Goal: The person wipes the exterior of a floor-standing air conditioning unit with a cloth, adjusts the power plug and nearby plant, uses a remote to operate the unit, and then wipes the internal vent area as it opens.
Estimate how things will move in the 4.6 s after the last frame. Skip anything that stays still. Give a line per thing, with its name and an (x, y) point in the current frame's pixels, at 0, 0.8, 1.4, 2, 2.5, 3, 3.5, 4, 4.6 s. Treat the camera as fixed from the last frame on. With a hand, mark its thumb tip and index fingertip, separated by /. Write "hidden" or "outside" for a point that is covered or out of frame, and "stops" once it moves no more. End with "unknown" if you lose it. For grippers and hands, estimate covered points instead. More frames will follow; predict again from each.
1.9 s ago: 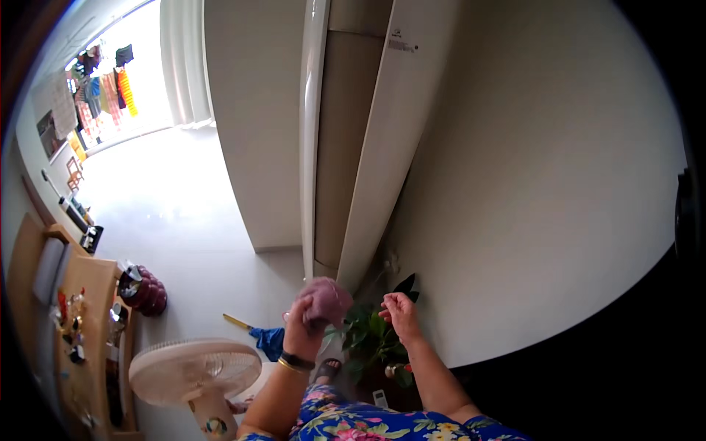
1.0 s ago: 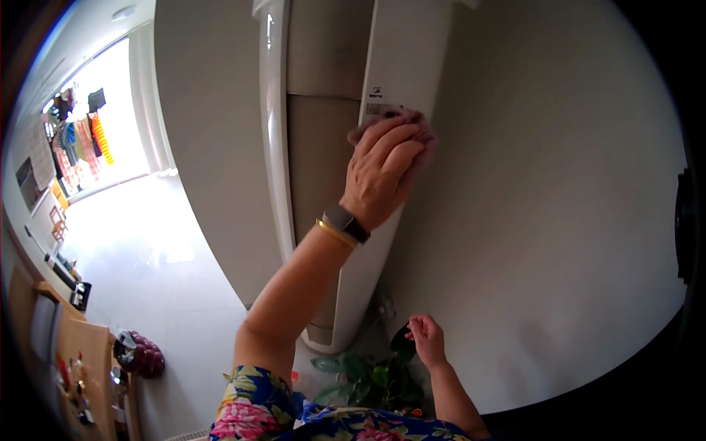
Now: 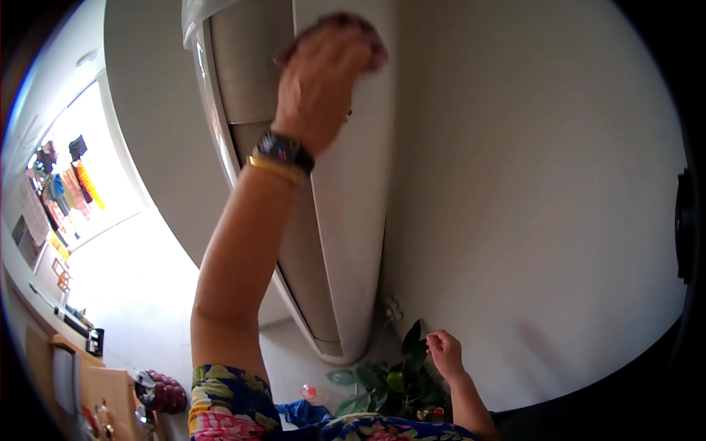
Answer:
pink cleaning cloth: (340, 37) (390, 350) (363, 362) (365, 404) (385, 406) (381, 363) (388, 352) (400, 331) (404, 331)
left hand: (360, 62)/(367, 55) (392, 324)/(389, 328) (358, 338)/(362, 333) (363, 382)/(366, 380) (383, 387)/(384, 385) (379, 342)/(380, 342) (390, 335)/(387, 334) (395, 317)/(396, 318) (401, 315)/(402, 316)
right hand: (428, 335)/(428, 338) (432, 323)/(431, 325) (411, 316)/(409, 315) (430, 350)/(430, 349) (438, 367)/(439, 365) (441, 365)/(442, 366) (415, 355)/(421, 354) (411, 364)/(418, 364) (412, 365)/(419, 364)

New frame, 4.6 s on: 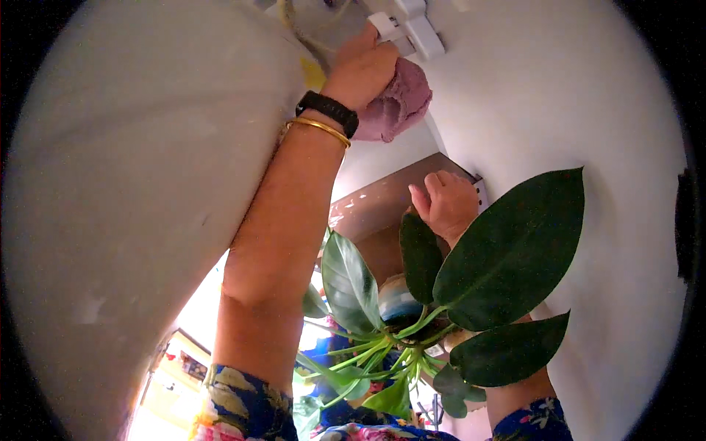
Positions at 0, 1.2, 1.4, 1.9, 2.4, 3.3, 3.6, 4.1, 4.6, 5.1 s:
pink cleaning cloth: (399, 99) (390, 78) (379, 78) (378, 86) (383, 89) (461, 104) (457, 104) (410, 103) (403, 88) (399, 85)
white power plug with thick cream cord: (383, 24) (380, 28) (380, 30) (378, 35) (382, 35) (373, 30) (369, 30) (377, 31) stops
left hand: (388, 48)/(394, 50) (367, 44)/(369, 31) (364, 36)/(363, 34) (371, 41)/(374, 37) (376, 39)/(378, 37) (429, 49)/(390, 13) (422, 51)/(389, 14) (380, 65)/(376, 54) (377, 63)/(378, 44) (365, 28)/(380, 39)

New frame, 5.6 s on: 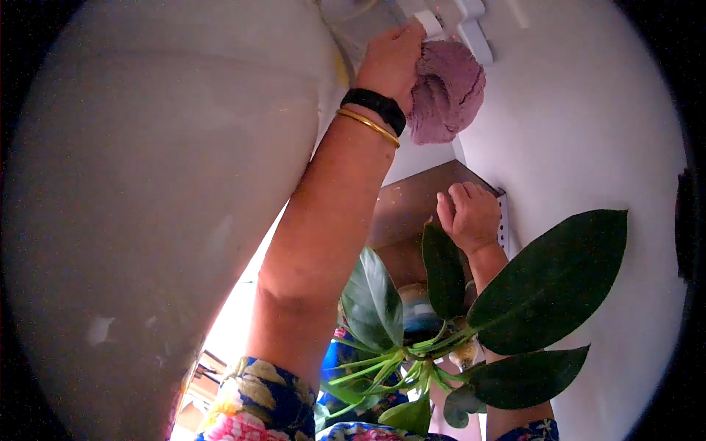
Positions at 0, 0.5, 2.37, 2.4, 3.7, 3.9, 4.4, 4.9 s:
pink cleaning cloth: (447, 92) (434, 133) (436, 194) stops
white power plug with thick cream cord: (428, 23) (424, 25) (407, 15) (403, 10) (411, 3) stops
left hand: (418, 21)/(435, 38) (402, 77)/(399, 70) (402, 16)/(404, 18) (392, 14)/(394, 16) outside outside outside outside
right hand: (441, 194)/(456, 197) (434, 197)/(450, 190) (442, 199)/(454, 174) stops

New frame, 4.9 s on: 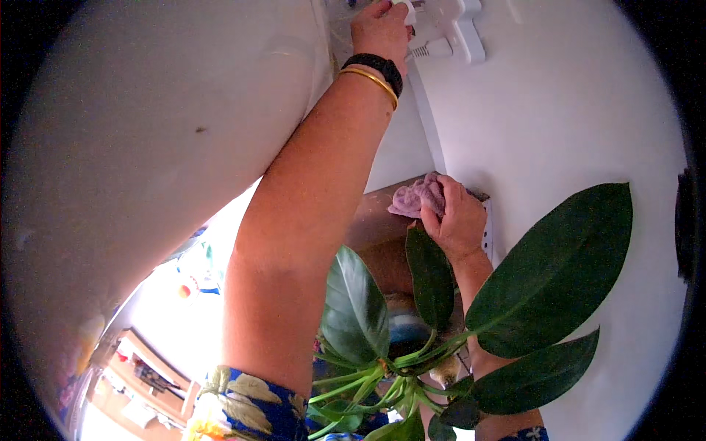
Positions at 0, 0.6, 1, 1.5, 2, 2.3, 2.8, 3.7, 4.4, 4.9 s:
white power plug with thick cream cord: (405, 12) (408, 10) (407, 12) (409, 14) (409, 13) (395, 23) (394, 27) (402, 33) (393, 65) (402, 93)
left hand: (404, 2)/(410, 2) outside outside (407, 1)/outside outside (399, 4)/(405, 6) (405, 20)/(409, 21) (406, 34)/(406, 33) (385, 46)/(391, 56) (388, 76)/(383, 79)

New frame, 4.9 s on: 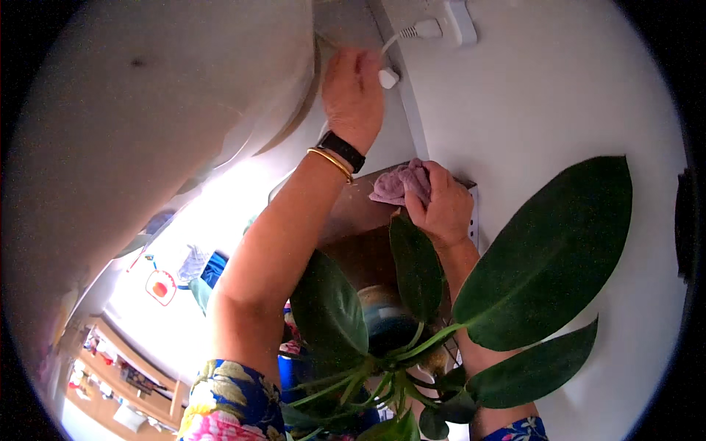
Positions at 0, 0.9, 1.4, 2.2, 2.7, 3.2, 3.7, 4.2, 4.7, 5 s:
pink cleaning cloth: (400, 183) (396, 185) (394, 181) (404, 184) (401, 185) (401, 184) (401, 182) (403, 184) (392, 166) (380, 133)
white power plug with thick cream cord: (387, 77) (387, 77) (354, 102) (385, 73) (389, 6) outside (361, 5) (362, 50) (339, 148) (353, 186)
left hand: (371, 56)/(366, 59) (391, 83)/(372, 73) (362, 98)/(351, 96) (388, 64)/(386, 65) (393, 19)/(399, 16) outside outside (333, 34)/(356, 29) (347, 151)/(367, 135) (364, 191)/(361, 177)
right hand: (409, 187)/(425, 161) (401, 193)/(414, 163) (400, 190)/(412, 161) (409, 188)/(426, 162) (408, 191)/(425, 163) (408, 188)/(426, 160) (407, 189)/(425, 160) (413, 191)/(428, 165) (405, 158)/(404, 146) (320, 81)/(341, 85)

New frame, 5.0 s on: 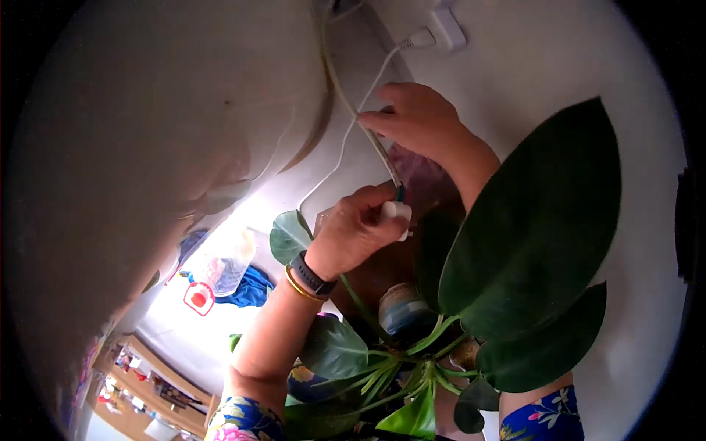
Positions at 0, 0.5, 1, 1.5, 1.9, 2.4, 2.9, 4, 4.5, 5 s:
pink cleaning cloth: (416, 166) (371, 147) (374, 162) (391, 181) (424, 218) (428, 174) (444, 161) (447, 170) (442, 172) (433, 177)
white power plug with thick cream cord: (396, 218) (372, 210) (375, 220) (379, 142) (381, 34) outside outside hidden hidden outside
left hand: (400, 219)/(395, 203) (382, 216)/(375, 193) (383, 228)/(379, 204) (368, 108)/(338, 90) (383, 41)/(354, 18) (396, 13)/outside outside (427, 1)/outside outside (431, 2)/outside
right hand: (368, 112)/(384, 115) (324, 118)/(338, 109) (326, 126)/(329, 118) (326, 187)/(313, 172) (433, 190)/(413, 135) (431, 179)/(434, 171) (444, 163)/(448, 157) (446, 166)/(452, 163) (442, 169)/(449, 165) (431, 176)/(434, 175)

